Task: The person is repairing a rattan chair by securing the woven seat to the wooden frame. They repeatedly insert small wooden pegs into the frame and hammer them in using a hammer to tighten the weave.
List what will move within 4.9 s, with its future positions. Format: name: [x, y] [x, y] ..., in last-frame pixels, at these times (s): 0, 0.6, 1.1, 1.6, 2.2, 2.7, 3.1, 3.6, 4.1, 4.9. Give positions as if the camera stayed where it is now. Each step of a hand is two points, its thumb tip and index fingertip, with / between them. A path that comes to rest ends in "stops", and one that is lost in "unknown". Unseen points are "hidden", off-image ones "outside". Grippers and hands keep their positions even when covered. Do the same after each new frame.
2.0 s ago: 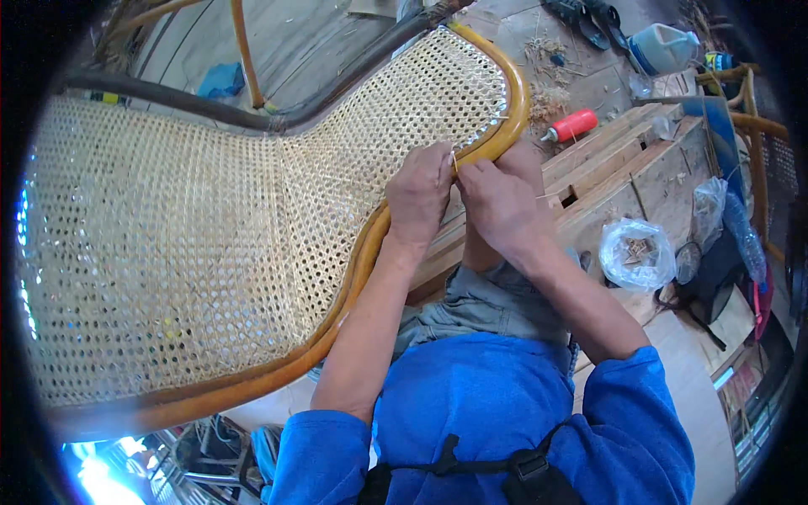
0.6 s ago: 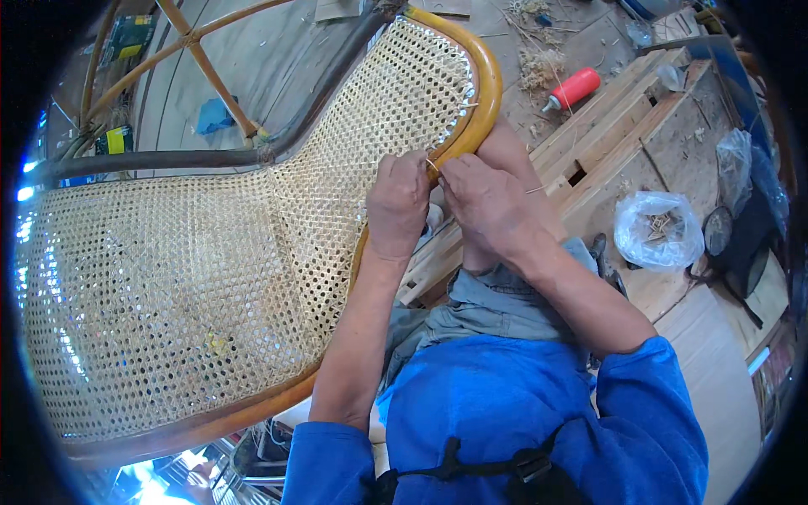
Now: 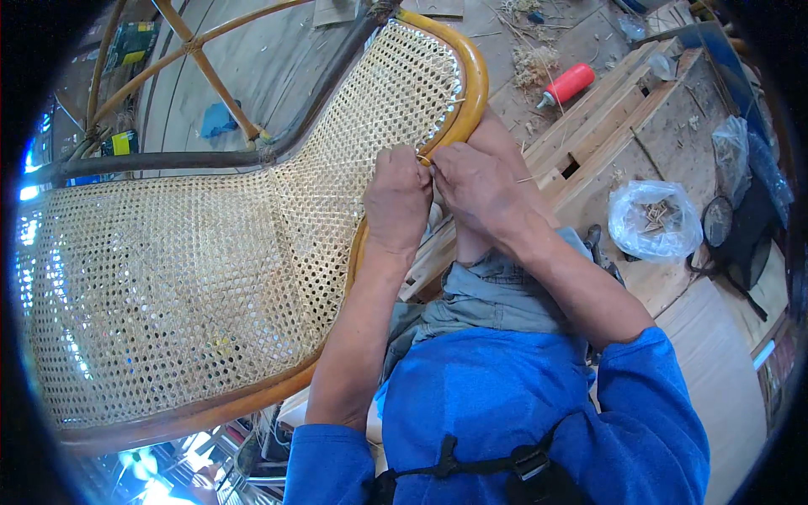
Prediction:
black-handled hammer: hidden hidden hidden [591, 312] [591, 312] [609, 298] [537, 301] [408, 291] [414, 253] [392, 269]
thin rattan binding strand: [424, 159] [429, 151] [428, 151] [432, 140] [431, 138] [445, 138] [442, 147] [421, 151] [403, 165] [409, 160]
left hand: [419, 166]/[413, 163] [408, 162]/[412, 153] [413, 165]/[409, 161] [405, 158]/[403, 151] [407, 151]/[405, 151] [426, 140]/[423, 139] [428, 142]/[421, 138] [411, 144]/[408, 144] [380, 139]/[389, 143] [395, 141]/[399, 141]
right hand: [441, 173]/[440, 166] [441, 150]/[442, 140] [440, 158]/[441, 153] [454, 135]/[454, 123] [622, 220]/[622, 216] [612, 306]/[615, 293] [588, 257]/[584, 247] [509, 191]/[528, 196] [511, 186]/[510, 149] [494, 175]/[498, 150]

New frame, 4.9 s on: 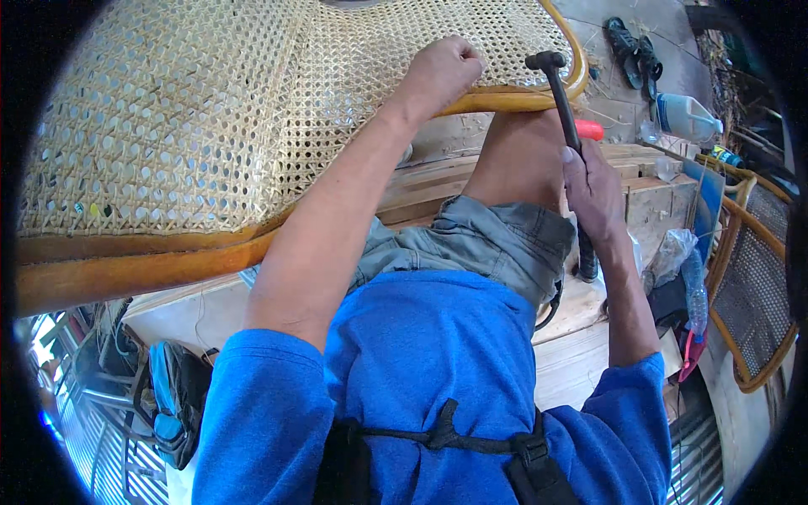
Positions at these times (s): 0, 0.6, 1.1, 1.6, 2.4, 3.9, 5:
black-handled hammer: [576, 154] [567, 152] [581, 150] [602, 177] [578, 123] hidden hidden
thin rattan binding strand: [518, 87] [543, 93] [533, 94] [549, 111] [580, 46] [597, 76] [597, 76]
small wooden peg: hidden hidden hidden hidden hidden [445, 150] [505, 143]
left hand: [482, 64]/[472, 68] [470, 54]/[464, 68] [482, 68]/[471, 66] [525, 104]/[518, 91] [529, 76]/[519, 77] [421, 79]/[492, 111] [494, 128]/[503, 147]
right hand: [568, 148]/[569, 135] [551, 146]/[558, 144] [566, 135]/[569, 143] [584, 176]/[583, 187] [567, 133]/[579, 140] [552, 295]/[554, 293] [512, 152]/[513, 144]

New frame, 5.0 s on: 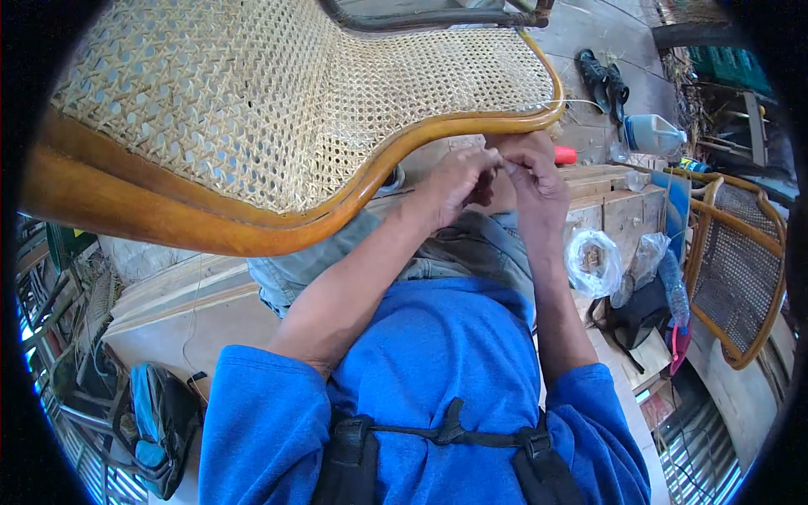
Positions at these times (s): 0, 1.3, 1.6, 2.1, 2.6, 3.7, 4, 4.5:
small wooden peg: [501, 160] [515, 111] stops
left hand: [492, 148]/[499, 164] [487, 163]/[482, 178] [484, 162]/[480, 176] [488, 157]/[481, 173] [490, 153]/[487, 174] [491, 147]/[487, 160] [490, 150]/[486, 165] [483, 151]/[476, 172]
right hand: [508, 167]/[509, 160] [517, 111]/[514, 103] [516, 104]/[519, 97] [516, 107]/[515, 102] stops

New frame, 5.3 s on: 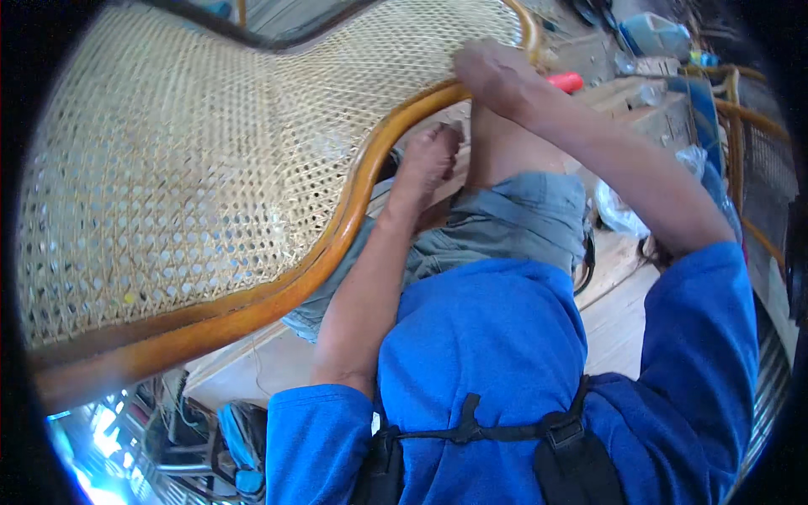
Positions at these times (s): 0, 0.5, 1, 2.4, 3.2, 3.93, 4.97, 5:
black-handled hammer: hidden hidden [587, 262] [540, 112] [585, 244] hidden hidden hidden
thin rattan binding strand: [550, 31] [550, 31] [550, 31] [515, 59] [512, 57] [519, 58] [543, 60] [546, 56]
small wooden peg: hidden hidden hidden hidden [430, 70] [482, 89] [541, 91] [540, 91]
left hand: [457, 130]/[460, 145] [447, 117]/[445, 119] [464, 79]/[458, 68] [441, 60]/[434, 68] [396, 42]/[439, 46] [449, 69]/[499, 83] [504, 69]/[501, 63] [505, 68]/[503, 62]
right hand: [467, 80]/[468, 78] [587, 190]/[589, 191] [588, 250]/[583, 245] [534, 118]/[544, 114] [581, 259]/[579, 252] [503, 98]/[496, 81] [551, 86]/[547, 78] [550, 87]/[546, 80]

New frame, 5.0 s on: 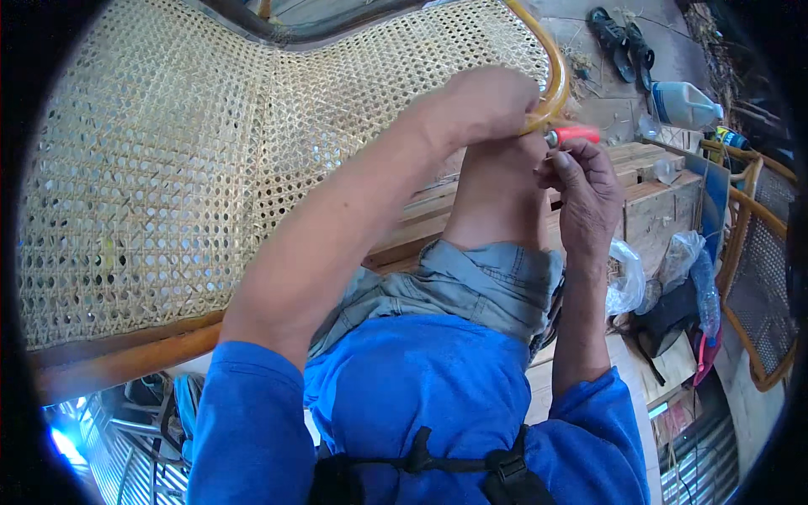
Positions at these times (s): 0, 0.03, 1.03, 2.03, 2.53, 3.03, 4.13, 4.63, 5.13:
black-handled hammer: hidden hidden hidden hidden hidden hidden [594, 266] [548, 190] [556, 183]
thin rattan binding strand: [562, 119] [567, 115] [573, 71] hidden hidden hidden [587, 83] [588, 74] [585, 72]
small wooden peg: [549, 155] [548, 155] [507, 88] hidden hidden hidden hidden hidden hidden
left hand: [516, 118]/[516, 109] [517, 118]/[518, 109] [528, 83]/[519, 84] [563, 100]/[558, 96] [562, 106]/[562, 105] [561, 94]/[553, 93] [542, 94]/[547, 91] stops
right hand: [561, 153]/[560, 143] [559, 155]/[558, 144] [509, 105]/[507, 93] [512, 104]/[504, 88] [517, 111]/[509, 99] [511, 111]/[502, 91] [571, 285]/[572, 255] [539, 190]/[543, 198] [543, 182]/[557, 192]

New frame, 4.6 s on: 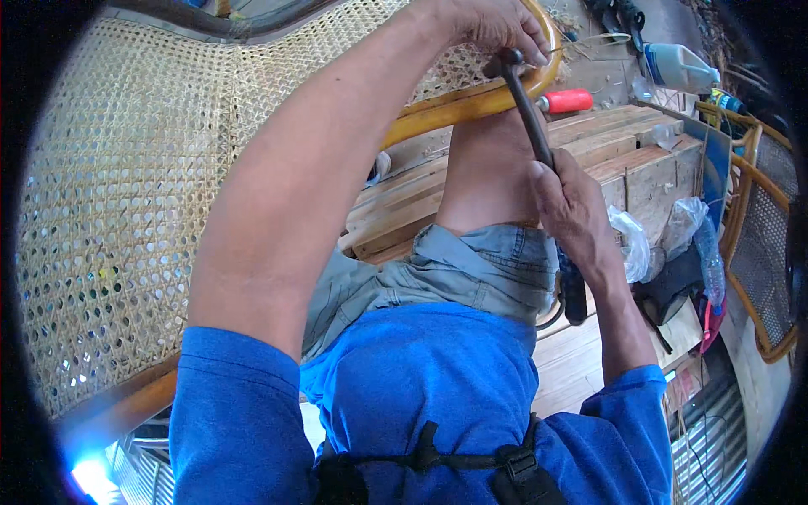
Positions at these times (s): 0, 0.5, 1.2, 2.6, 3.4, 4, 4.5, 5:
black-handled hammer: [547, 167] [554, 159] [571, 207] [556, 299] stops
thin rattan binding strand: [583, 40] [579, 38] [584, 26] [569, 55] stops
bunch of small wooden pegs: hidden hidden hidden [626, 256] [542, 218] [536, 223] hidden hidden
left hand: [538, 60]/[536, 60] [536, 63]/[537, 57] [536, 58]/[533, 53] [590, 193]/[592, 191] [534, 157]/[584, 202] [553, 193]/[558, 207] [462, 83]/[448, 99] [455, 82]/[447, 89]
right hand: [537, 167]/[541, 175] [540, 158]/[555, 167] [560, 213]/[564, 214] [635, 258]/[629, 256] [580, 231]/[576, 215] [600, 196]/[603, 174] [517, 72]/[517, 64] [509, 78]/[508, 64]

